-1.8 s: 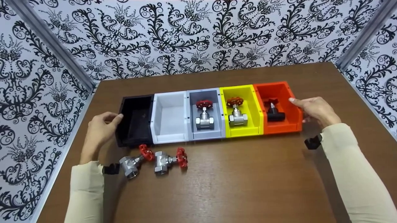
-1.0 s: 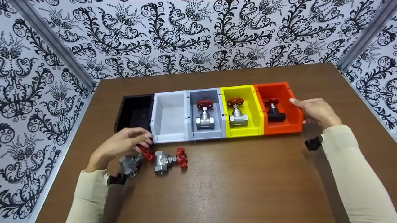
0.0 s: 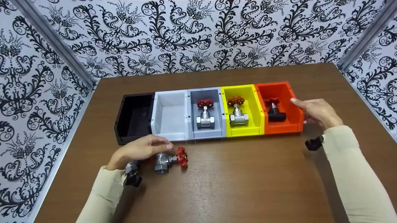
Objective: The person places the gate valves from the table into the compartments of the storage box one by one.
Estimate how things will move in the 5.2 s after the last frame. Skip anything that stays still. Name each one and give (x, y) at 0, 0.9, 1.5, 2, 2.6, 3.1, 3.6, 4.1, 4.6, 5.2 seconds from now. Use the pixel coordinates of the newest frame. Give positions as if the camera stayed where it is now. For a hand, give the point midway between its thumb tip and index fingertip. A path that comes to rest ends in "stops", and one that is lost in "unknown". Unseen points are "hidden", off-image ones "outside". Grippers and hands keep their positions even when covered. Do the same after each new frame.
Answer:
silver gate valve with red handwheel: (168, 160) (168, 161) (170, 161) (171, 158) (174, 157) (178, 158) (181, 158) (181, 158) (179, 156) (176, 144)
left hand: (173, 150) (176, 155) (178, 154) (179, 158) (184, 149) (187, 149) (189, 152) (187, 160) (185, 156) (181, 143)

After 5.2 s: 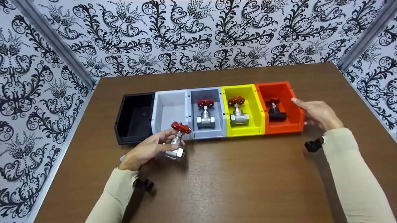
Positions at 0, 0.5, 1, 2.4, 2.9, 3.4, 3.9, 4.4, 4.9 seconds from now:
silver gate valve with red handwheel: (176, 144) (176, 142) (177, 138) (173, 125) (175, 119) stops
left hand: (182, 143) (182, 140) (181, 134) (177, 121) (178, 115) (177, 112) (179, 112) (181, 114) (181, 115)

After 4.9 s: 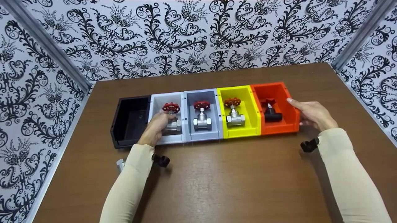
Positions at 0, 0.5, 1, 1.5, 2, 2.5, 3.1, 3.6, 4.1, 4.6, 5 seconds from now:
left hand: (177, 118) (177, 117) (177, 119) (177, 118) (176, 120) (173, 119) (173, 119) (173, 119) (173, 115) (172, 116) (164, 122)

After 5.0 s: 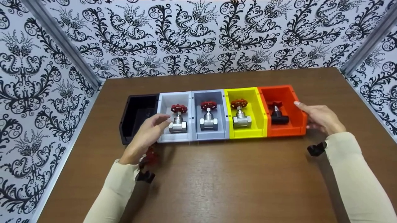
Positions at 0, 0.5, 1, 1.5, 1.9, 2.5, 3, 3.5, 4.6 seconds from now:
silver gate valve with red handwheel: (141, 163) (141, 163) (141, 163) (141, 163) (138, 159) (136, 160) (138, 160) (141, 160) (137, 143)
left hand: (172, 121) (148, 135) (140, 144) (146, 153) (147, 161) (146, 163) (150, 159) (154, 157) (145, 137)

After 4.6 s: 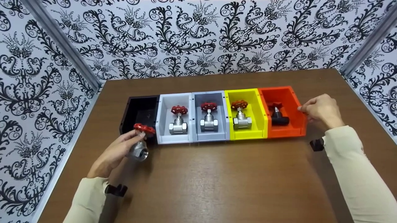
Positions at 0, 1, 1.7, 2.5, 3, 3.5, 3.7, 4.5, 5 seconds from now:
silver gate valve with red handwheel: (140, 145) (139, 127) (142, 119) (144, 119) (146, 119) stops
left hand: (146, 138) (143, 121) (144, 112) (147, 114) (150, 115) (151, 116) (151, 117) stops

